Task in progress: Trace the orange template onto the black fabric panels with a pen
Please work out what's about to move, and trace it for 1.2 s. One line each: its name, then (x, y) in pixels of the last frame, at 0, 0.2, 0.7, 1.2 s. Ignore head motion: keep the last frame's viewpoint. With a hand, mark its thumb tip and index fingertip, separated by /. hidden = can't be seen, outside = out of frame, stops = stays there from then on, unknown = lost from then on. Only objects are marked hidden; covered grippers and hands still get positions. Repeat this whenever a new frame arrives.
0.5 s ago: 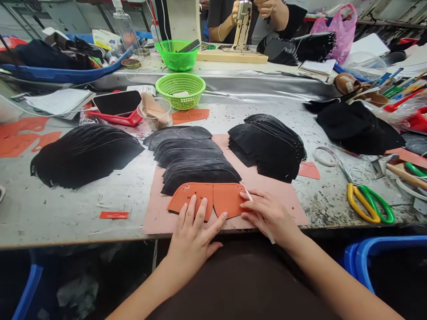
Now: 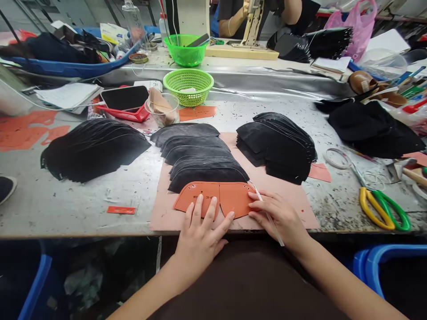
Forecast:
white pen: (268, 214) (268, 215) (263, 189) (254, 183)
right hand: (252, 210)/(249, 208) (251, 212)/(248, 209) (267, 183)/(257, 185) (253, 177)/(249, 185)

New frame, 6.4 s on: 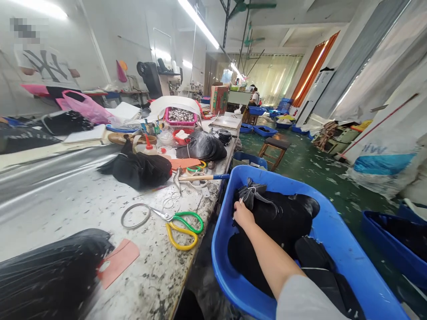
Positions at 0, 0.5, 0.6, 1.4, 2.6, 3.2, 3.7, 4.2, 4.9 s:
right hand: (238, 213)/(235, 210) outside/(148, 319) outside unknown

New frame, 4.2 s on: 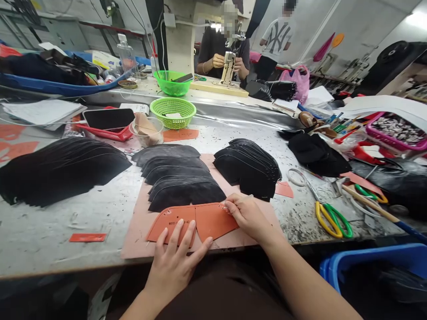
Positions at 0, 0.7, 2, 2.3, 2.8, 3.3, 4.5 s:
orange template: (195, 221) (185, 228) (191, 228) (206, 201) (244, 181) (213, 201) (202, 221)
white pen: (228, 205) hidden (224, 209) (251, 205) (283, 194) (254, 205) (248, 239)
black fabric panel: hidden hidden hidden hidden (205, 219) (210, 244) hidden
left hand: (198, 252)/(212, 239) (200, 254)/(212, 241) (197, 255)/(211, 244) (203, 261)/(204, 236) (203, 229)/(199, 205) (187, 257)/(200, 242) (208, 268)/(213, 241)
right hand: (226, 201)/(224, 209) (187, 206)/(185, 214) (211, 209)/(212, 210) (239, 196)/(241, 200) (265, 187)/(267, 188) (239, 199)/(241, 200) (235, 234)/(232, 231)

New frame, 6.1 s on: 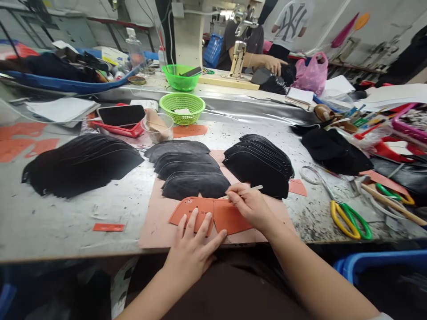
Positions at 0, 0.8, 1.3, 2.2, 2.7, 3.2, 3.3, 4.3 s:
orange template: (212, 214) (201, 222) (209, 217) (216, 229) (222, 213) (226, 199) (227, 196) (202, 208)
white pen: (248, 191) (223, 194) (207, 197) hidden hidden hidden (261, 195) (242, 226)
left hand: (216, 254)/(225, 231) (216, 252)/(227, 233) (216, 254)/(227, 233) (218, 275)/(228, 251) unknown
right hand: (227, 193)/(224, 200) (191, 203)/(189, 209) (209, 198)/(205, 201) unknown

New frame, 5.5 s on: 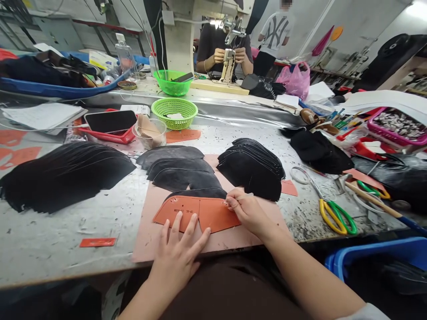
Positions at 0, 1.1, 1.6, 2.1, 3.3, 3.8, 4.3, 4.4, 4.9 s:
orange template: (199, 213) (189, 222) (197, 211) (268, 170) (203, 219) (203, 217) (203, 217) (202, 217) (193, 222)
white pen: (230, 204) (186, 193) (229, 210) (306, 191) (246, 237) (244, 212) (246, 199) (245, 195) (216, 197)
left hand: (202, 261)/(210, 230) (204, 257)/(210, 233) (205, 264)/(208, 230) (214, 227)/(206, 199) (213, 268)/(215, 240) (211, 266)/(214, 237) (211, 263)/(214, 236) (211, 263)/(213, 236) (208, 268)/(214, 239)
right hand: (230, 195)/(229, 205) (174, 201)/(174, 208) (217, 205)/(223, 206) (288, 176)/(290, 177) (233, 235)/(231, 232) (244, 205)/(240, 213) (234, 200)/(234, 209) (233, 199)/(233, 209) (180, 198)/(180, 204)

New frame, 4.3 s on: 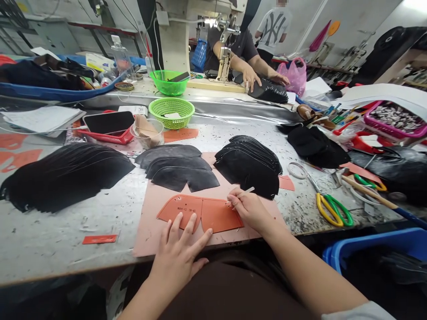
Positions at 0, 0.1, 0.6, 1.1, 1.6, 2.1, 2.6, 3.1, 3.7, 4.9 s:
orange template: (201, 213) (200, 213) (192, 219) (194, 219) (199, 215) (259, 168) (241, 179) (234, 189) (205, 221) (205, 220)
white pen: (242, 195) (241, 191) (212, 193) (183, 195) (231, 213) (292, 193) (271, 197) (271, 198) (243, 220) (250, 196)
stack of dark gray fabric panels: (176, 167) (176, 167) (176, 167) (176, 167) (176, 167) (176, 170) (181, 179) stops
left hand: (209, 257)/(211, 231) (209, 257)/(211, 231) (207, 262)/(211, 234) (206, 262)/(211, 234) (195, 238)/(197, 209) (180, 148)/(172, 145) (187, 179)/(173, 163) (202, 240)/(202, 215) (212, 265)/(215, 240) (214, 259)/(217, 240)
right hand: (231, 195)/(231, 205) (229, 194)/(229, 204) (177, 195)/(178, 201) (184, 196)/(183, 203) (225, 206)/(225, 209) (280, 177)/(276, 179) (260, 188)/(257, 190) (257, 194)/(256, 194) (232, 223)/(229, 217) (236, 197)/(235, 209)

